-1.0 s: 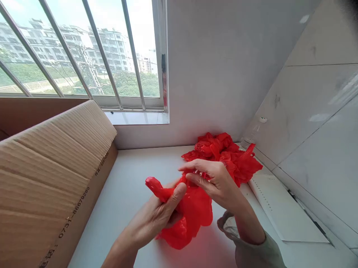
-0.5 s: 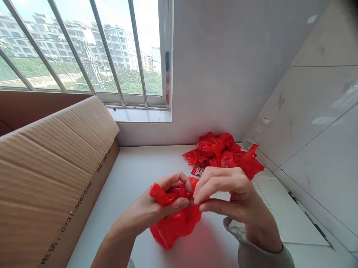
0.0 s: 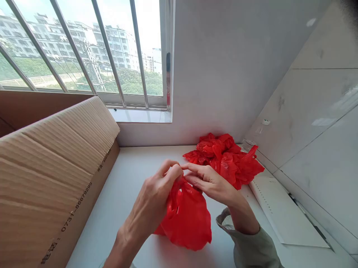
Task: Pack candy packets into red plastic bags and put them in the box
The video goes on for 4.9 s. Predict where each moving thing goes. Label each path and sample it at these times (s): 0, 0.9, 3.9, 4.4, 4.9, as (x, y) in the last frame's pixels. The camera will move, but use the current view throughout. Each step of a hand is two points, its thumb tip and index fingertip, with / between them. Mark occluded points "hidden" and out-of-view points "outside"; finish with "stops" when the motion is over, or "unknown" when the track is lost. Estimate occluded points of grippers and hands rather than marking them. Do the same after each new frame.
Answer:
filled red plastic bag: (186, 214) (183, 192) (33, 122) stops
red plastic bag with loop handles: (244, 167) (244, 167) (244, 167) (244, 167) (226, 178)
left hand: (166, 186)/(176, 188) (159, 184)/(153, 200) unknown
right hand: (185, 175)/(173, 173) (199, 156)/(200, 159) (176, 174)/(175, 178) (215, 158)/(215, 149) (227, 163)/(219, 163)

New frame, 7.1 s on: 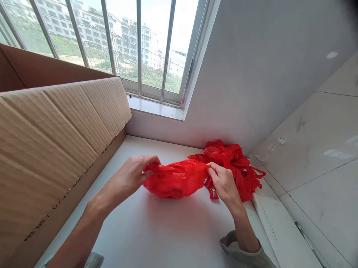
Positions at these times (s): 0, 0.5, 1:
red plastic bag with loop handles: (176, 179) (171, 184) (174, 182)
left hand: (148, 171)/(153, 175) (164, 179)/(162, 186) unknown
right hand: (207, 168)/(208, 178) (183, 179)/(180, 165) (212, 179)/(205, 168)

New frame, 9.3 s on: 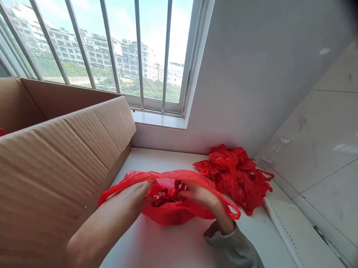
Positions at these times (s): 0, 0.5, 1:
red plastic bag with loop handles: (173, 201) (186, 196) (184, 196)
red candy packet with gold print: (178, 189) (190, 183) (184, 180)
right hand: (177, 195)/(173, 193) (188, 175)/(186, 174) (191, 180)/(189, 175)

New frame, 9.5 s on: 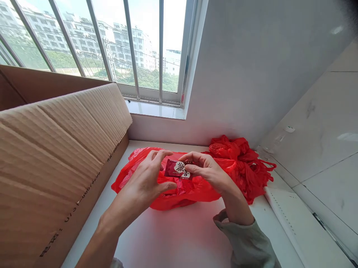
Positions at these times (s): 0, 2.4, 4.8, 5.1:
red plastic bag with loop handles: (176, 188) (177, 190) (179, 192) (185, 184)
dark red candy packet with white print: (178, 169) (162, 179) stops
left hand: (177, 180)/(175, 160) (146, 175)/(150, 162) (158, 174)/(152, 168) (155, 162)/(144, 144)
right hand: (183, 166)/(179, 164) (169, 178)/(174, 180) (203, 173)/(199, 171) (230, 181)/(222, 165)

